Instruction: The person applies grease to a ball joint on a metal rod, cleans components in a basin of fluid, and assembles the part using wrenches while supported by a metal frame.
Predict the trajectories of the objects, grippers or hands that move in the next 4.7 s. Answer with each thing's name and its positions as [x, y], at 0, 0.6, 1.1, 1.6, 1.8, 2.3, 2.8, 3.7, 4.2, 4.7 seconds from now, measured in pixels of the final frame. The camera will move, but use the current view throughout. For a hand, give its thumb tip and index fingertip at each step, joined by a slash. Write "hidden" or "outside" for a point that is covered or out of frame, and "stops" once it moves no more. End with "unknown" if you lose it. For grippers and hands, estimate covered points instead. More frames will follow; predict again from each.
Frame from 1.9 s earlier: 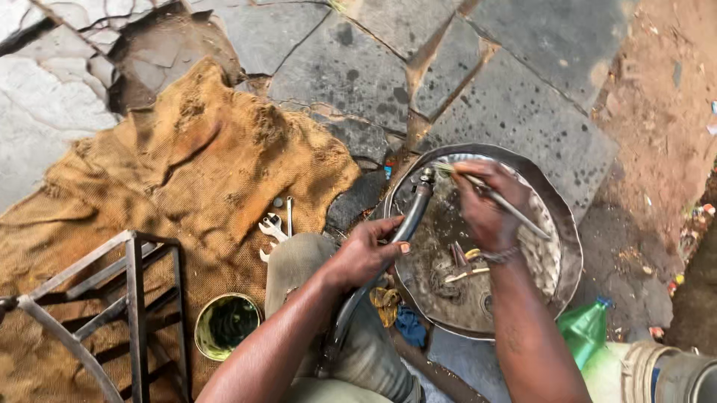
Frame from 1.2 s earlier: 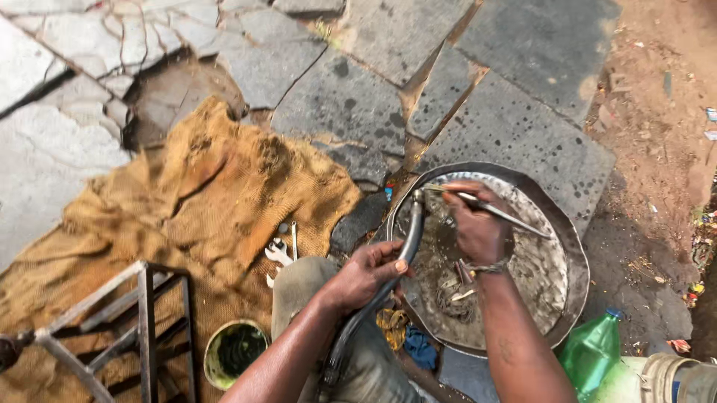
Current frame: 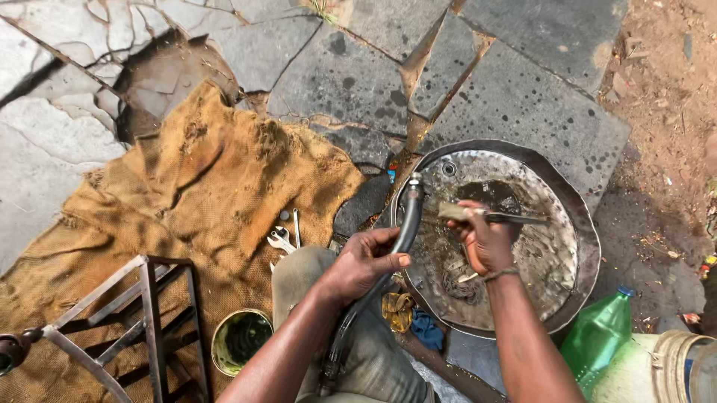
black curved hose with metal end fittings: [379, 282] [380, 287] [376, 287] [382, 283] [381, 285] [382, 290] [380, 291] [384, 285] outside outside
cleaning brush: [487, 215] [482, 194] [486, 194] [486, 213] [470, 204] [472, 222] [454, 229] [485, 207] [460, 239] hidden
left hand: [410, 265]/[413, 239] [406, 264]/[410, 248] [401, 264]/[407, 254] [407, 262]/[412, 247] [411, 264]/[413, 250] [412, 267]/[415, 247] [413, 265]/[418, 250] [403, 260]/[408, 249] outside outside
right hand: [461, 211]/[459, 205] [443, 192]/[439, 186] [444, 192]/[444, 185] [443, 201]/[441, 194] [443, 205]/[432, 198] [440, 207]/[435, 204] [442, 211]/[431, 206] [457, 219]/[460, 216] [493, 212]/[504, 219] unknown

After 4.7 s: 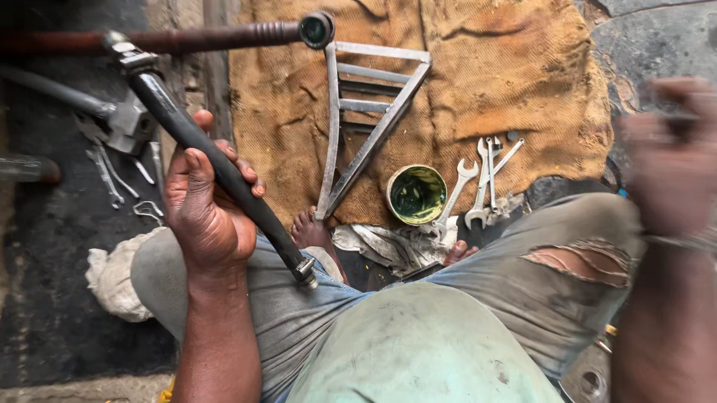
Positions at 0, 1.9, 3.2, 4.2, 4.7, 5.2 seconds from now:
black curved hose with metal end fittings: [215, 162] [232, 166] [250, 159] [280, 102] [325, 104] [308, 74]
open can of green grease: [417, 195] [71, 50] [79, 244] stops
small whitish rag: hidden hidden [444, 178] [368, 201] [384, 171] [484, 145]
left hand: [191, 152]/[204, 117] [200, 138]/[212, 135] [215, 146]/[220, 144] [302, 120]/[319, 142] [347, 104]/[356, 126] [346, 96]/[341, 102]

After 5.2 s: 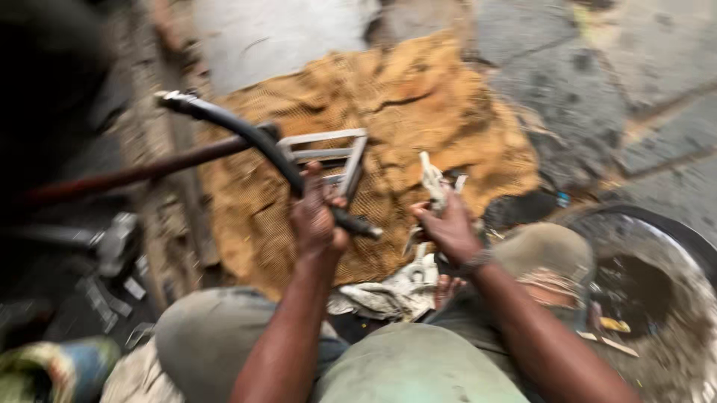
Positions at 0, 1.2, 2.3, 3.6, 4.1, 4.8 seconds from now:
black curved hose with metal end fittings: [280, 160] [279, 174] [305, 151] [328, 143] [331, 135] [323, 153]
small whitish rag: [434, 185] [365, 270] [377, 235] stops
long offset ring wrench: [449, 200] [449, 200] [461, 209] [413, 217] [413, 202] [410, 175]
small thin ring wrench: [453, 195] [453, 195] hidden [416, 193] [400, 208] [329, 273]
left hand: [314, 169]/[310, 175] [315, 175]/[316, 184] [358, 192]/[348, 183] [360, 171]/[350, 160] [357, 164]/[351, 152] [345, 177]/[348, 158]
right hand: [417, 212]/[426, 202] [370, 228]/[366, 240] [452, 221]/[461, 217] [402, 231]/[409, 229] [402, 213]/[404, 210] [378, 209]/[382, 204]

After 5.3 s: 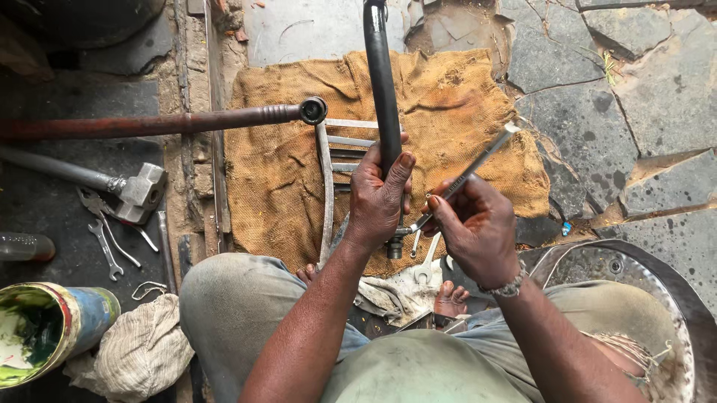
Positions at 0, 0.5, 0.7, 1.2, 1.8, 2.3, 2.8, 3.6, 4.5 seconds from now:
black curved hose with metal end fittings: [388, 125] [383, 126] [374, 128] [390, 122] [352, 119] [344, 124] [341, 125] [383, 127] [454, 136]
long offset ring wrench: [468, 171] [479, 191] [491, 222] [479, 183] [426, 244] [423, 254] [423, 256] [438, 264] [463, 207]
left hand: [412, 159]/[408, 139] [411, 155]/[407, 140] [403, 150]/[400, 141] [417, 158]/[409, 140] [380, 145]/[379, 132] [373, 145]/[372, 133] [369, 147]/[372, 134] [394, 167]/[419, 182] [444, 193]/[439, 216]
right hand: [433, 199]/[435, 193] [436, 210]/[439, 203] [437, 221]/[438, 214] [444, 202]/[440, 191] [430, 262]/[425, 239] [421, 266]/[418, 231] [421, 272]/[420, 229] [428, 275]/[431, 269] [489, 183]/[488, 179]

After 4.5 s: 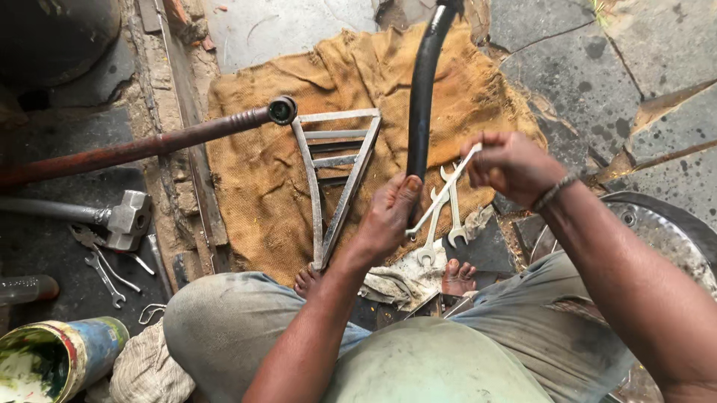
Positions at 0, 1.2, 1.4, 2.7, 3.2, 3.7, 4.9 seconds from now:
black curved hose with metal end fittings: [419, 118] [378, 141] [376, 139] [377, 120] [402, 117] [343, 128] [407, 127]
long offset ring wrench: [445, 188] [435, 256] [433, 250] [429, 219] [440, 189] [421, 235] [436, 190]
left hand: [417, 179]/[417, 202] [391, 154]/[402, 171] [388, 153]/[401, 170] [392, 159]/[401, 174] [410, 165]/[412, 175] [357, 153]/[368, 162] [416, 168]/[422, 183]
right hand: [467, 160]/[466, 156] [453, 320]/[451, 322] [438, 286]/[441, 280] [416, 231]/[412, 229] [474, 144]/[482, 153] [448, 276]/[427, 277] [425, 139]/[424, 134]

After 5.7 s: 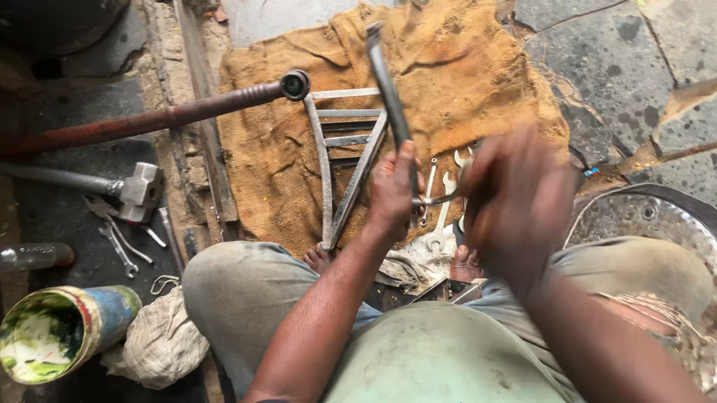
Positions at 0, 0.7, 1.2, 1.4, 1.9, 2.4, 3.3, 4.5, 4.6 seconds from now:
black curved hose with metal end fittings: [399, 123] [358, 118] [393, 110] [421, 110] [370, 113] [345, 107] [416, 113] [444, 120] [436, 121]
long offset ring wrench: [450, 197] [425, 220] [433, 231] [443, 204] [438, 191] [422, 219] [461, 177] [491, 166] [482, 175]
left hand: [410, 143]/[417, 164] [363, 133]/[381, 149] [396, 137]/[416, 157] [423, 150]/[437, 172] [384, 132]/[394, 149] [364, 127]/[377, 142] [425, 150]/[435, 168] [451, 151]/[460, 168] [453, 152]/[460, 166]
right hand: [524, 146]/[488, 185] [442, 280]/[432, 228] [412, 259]/[417, 264] [440, 209]/[435, 202] [480, 202]/[479, 201] [419, 258]/[413, 263] [458, 133]/[475, 126] [483, 187]/[478, 193] [482, 207]/[474, 214]

